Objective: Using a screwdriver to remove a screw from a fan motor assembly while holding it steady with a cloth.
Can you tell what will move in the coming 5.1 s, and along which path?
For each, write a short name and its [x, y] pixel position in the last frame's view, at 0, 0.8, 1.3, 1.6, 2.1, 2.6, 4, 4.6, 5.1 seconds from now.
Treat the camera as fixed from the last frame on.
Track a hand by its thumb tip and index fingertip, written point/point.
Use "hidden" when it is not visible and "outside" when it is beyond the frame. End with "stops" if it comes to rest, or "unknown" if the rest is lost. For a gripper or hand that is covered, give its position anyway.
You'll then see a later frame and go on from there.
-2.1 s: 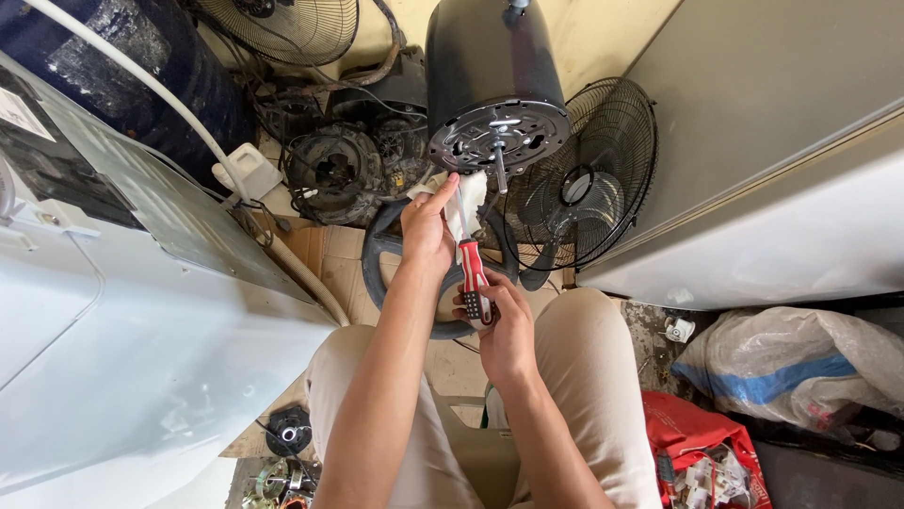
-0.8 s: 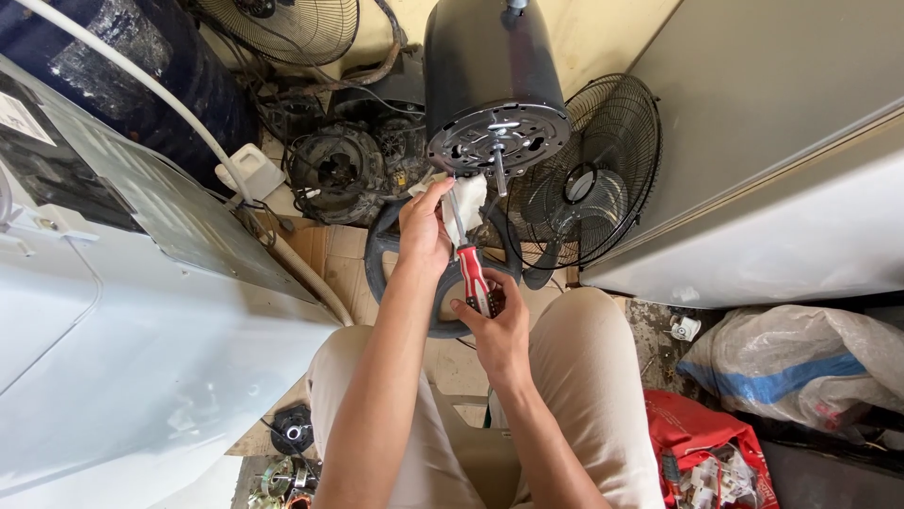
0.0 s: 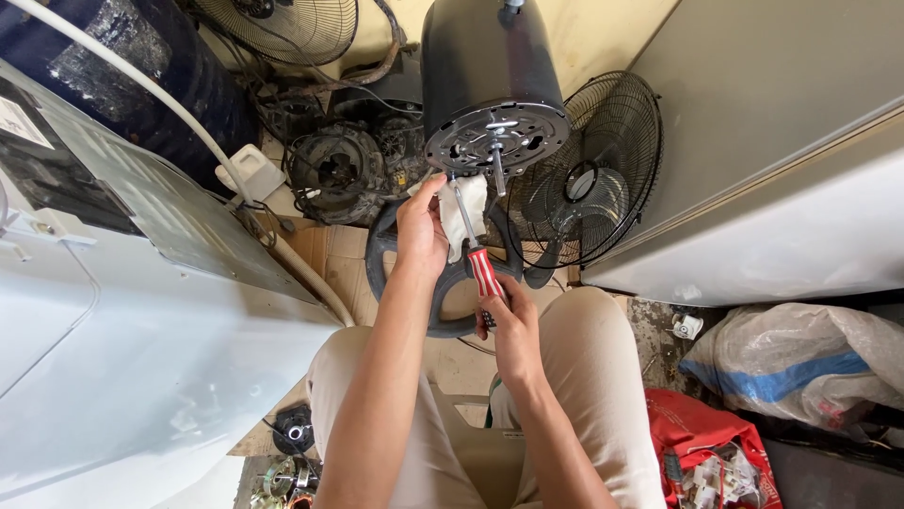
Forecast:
right hand: [481, 300]/[476, 278] [475, 295]/[472, 270] [475, 295]/[472, 270] [474, 297]/[471, 272] [473, 296]/[473, 271] [474, 297]/[474, 269] [466, 296]/[488, 261] [480, 307]/[474, 271] [460, 302]/[482, 269]

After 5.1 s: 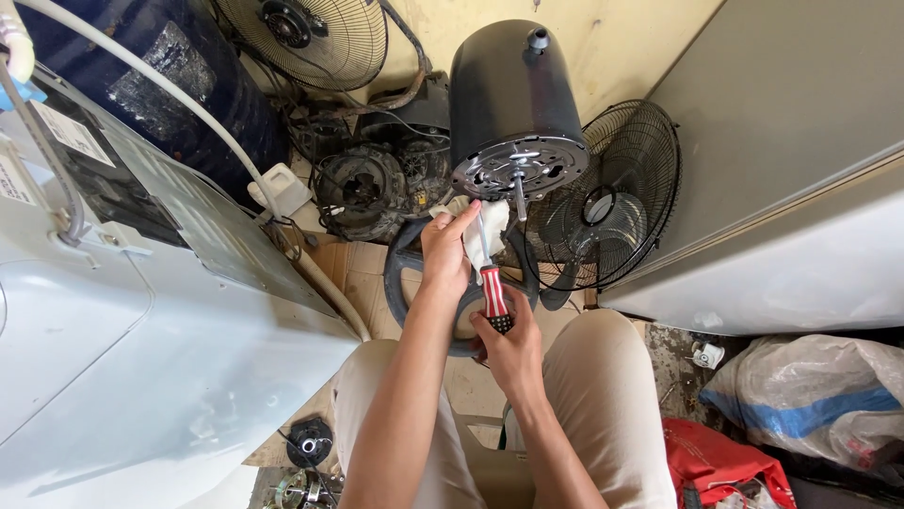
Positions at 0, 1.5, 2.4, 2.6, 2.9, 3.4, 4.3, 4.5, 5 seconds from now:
red and white flag-pattern screwdriver: [492, 284] [501, 296] [511, 308] [535, 298] [566, 287] [544, 277] [549, 271] [555, 269] [563, 266]
white cloth: [487, 228] [480, 235] [486, 242] [494, 250] [531, 248] [542, 216] stops
left hand: [476, 203]/[468, 216] [463, 220]/[458, 233] [463, 228]/[466, 235] [473, 229]/[475, 237] [506, 223]/[514, 230] [501, 208]/[509, 207] [505, 203]/[514, 206] [501, 205]/[510, 207] [526, 207]/[523, 205]
right hand: [478, 318]/[499, 286] [494, 330]/[507, 295] [506, 341]/[519, 306] [527, 332]/[546, 300] [568, 308]/[569, 295] [549, 298]/[545, 282] [554, 295]/[549, 278] [554, 293]/[559, 277] [577, 298]/[567, 273]

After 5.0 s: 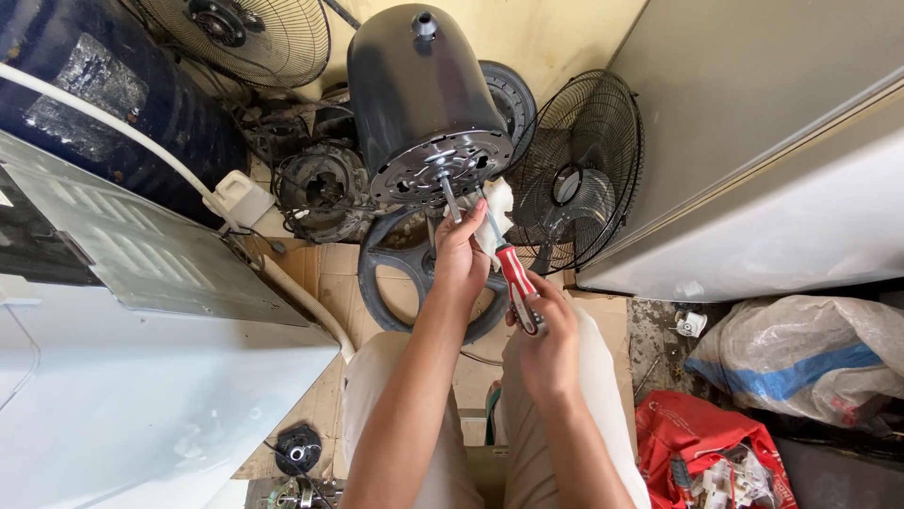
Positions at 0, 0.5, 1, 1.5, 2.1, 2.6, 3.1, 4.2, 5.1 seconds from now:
left hand: [477, 204]/[476, 203] [480, 199]/[476, 199] [484, 206]/[478, 202] [483, 203]/[476, 200] [487, 202]/[482, 201] [487, 204]/[481, 203] [480, 205]/[475, 206] [471, 195]/[462, 206] [465, 183]/[458, 193]
right hand: [526, 299]/[517, 271] [517, 297]/[525, 270] [521, 306]/[540, 279] [521, 299]/[534, 274] [544, 300]/[541, 274] [543, 302]/[509, 298] [512, 310]/[554, 271] [523, 303]/[531, 277] [505, 308]/[520, 275]

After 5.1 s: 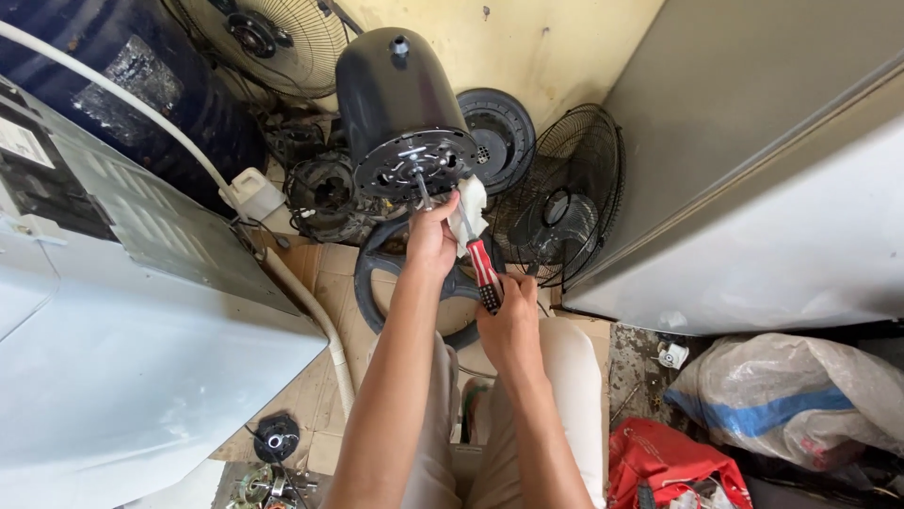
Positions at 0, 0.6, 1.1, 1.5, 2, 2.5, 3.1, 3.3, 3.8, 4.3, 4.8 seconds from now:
red and white flag-pattern screwdriver: [479, 257] [480, 269] [487, 270] [485, 268] [495, 262] [495, 259] [498, 258] [496, 261] [495, 260] [492, 259] [483, 264]
left hand: [456, 191]/[450, 200] [463, 201]/[454, 209] [464, 208]/[458, 210] [460, 212]/[456, 212] [465, 204]/[461, 208] [459, 193]/[457, 201] [460, 196]/[457, 204] [464, 203]/[458, 207] stops
right hand: [481, 306]/[498, 278] [495, 299]/[474, 285] [503, 299]/[483, 284] [500, 299]/[481, 281] [487, 298]/[524, 263] [490, 288]/[518, 255] [500, 286]/[516, 259] [487, 291]/[516, 268] [498, 291]/[514, 264] [492, 295]/[507, 263] [490, 299]/[494, 275]

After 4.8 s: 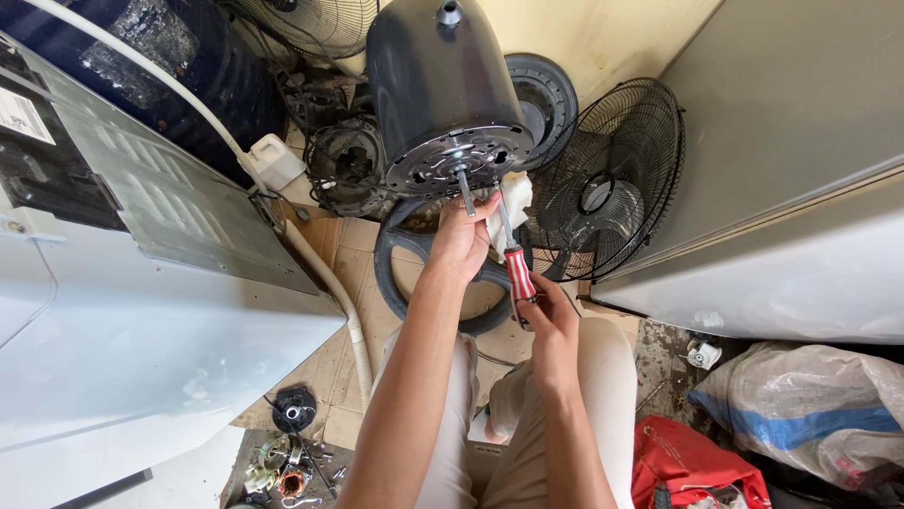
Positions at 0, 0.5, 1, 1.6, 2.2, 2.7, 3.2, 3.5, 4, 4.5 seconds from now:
red and white flag-pattern screwdriver: [516, 264] [510, 270] [513, 271] [512, 284] [528, 292] [530, 288] [544, 281] [573, 267] [564, 268] [531, 264]
white cloth: [513, 206] [521, 220] [520, 218] [508, 214] [503, 210] [511, 217] [515, 217] [507, 216] [504, 205] [515, 180]
left hand: [495, 194]/[488, 195] [499, 198]/[488, 196] [496, 199]/[485, 199] [480, 185]/[486, 191] [468, 192]/[477, 195] [478, 202]/[489, 206] [493, 201]/[500, 206] [488, 197]/[487, 214] [491, 191]/[488, 210] [488, 188]/[513, 188]
right hand: [522, 306]/[527, 277] [521, 300]/[517, 281] [524, 302]/[520, 278] [531, 313]/[524, 293] [554, 317]/[536, 303] [550, 312]/[539, 297] [569, 308]/[557, 291] [594, 295]/[581, 280] [586, 300]/[576, 281] [544, 294]/[540, 276]

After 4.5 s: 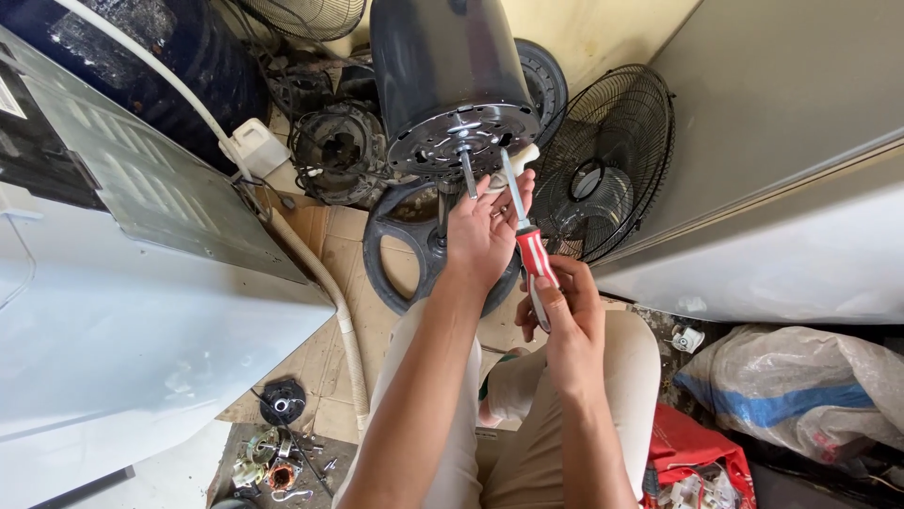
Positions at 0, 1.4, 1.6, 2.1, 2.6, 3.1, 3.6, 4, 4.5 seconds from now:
red and white flag-pattern screwdriver: [533, 249] [523, 242] [527, 237] [518, 238] [505, 245] [519, 242] [528, 238] [518, 236] [525, 239]
left hand: [486, 174]/[512, 174] [448, 153]/[515, 155] [448, 151]/[513, 153] [449, 150]/[511, 148] [452, 158]/[510, 154] [454, 157]/[512, 155] [455, 162]/[504, 158] [502, 179]/[514, 173] [499, 178]/[506, 170]
right hand: [546, 279]/[542, 262] [526, 270]/[531, 261] [534, 266]/[539, 259] [516, 271]/[530, 261] [517, 271]/[516, 263] [533, 268]/[532, 262] [522, 268]/[545, 251] [509, 262]/[528, 249] [563, 259]/[520, 254]

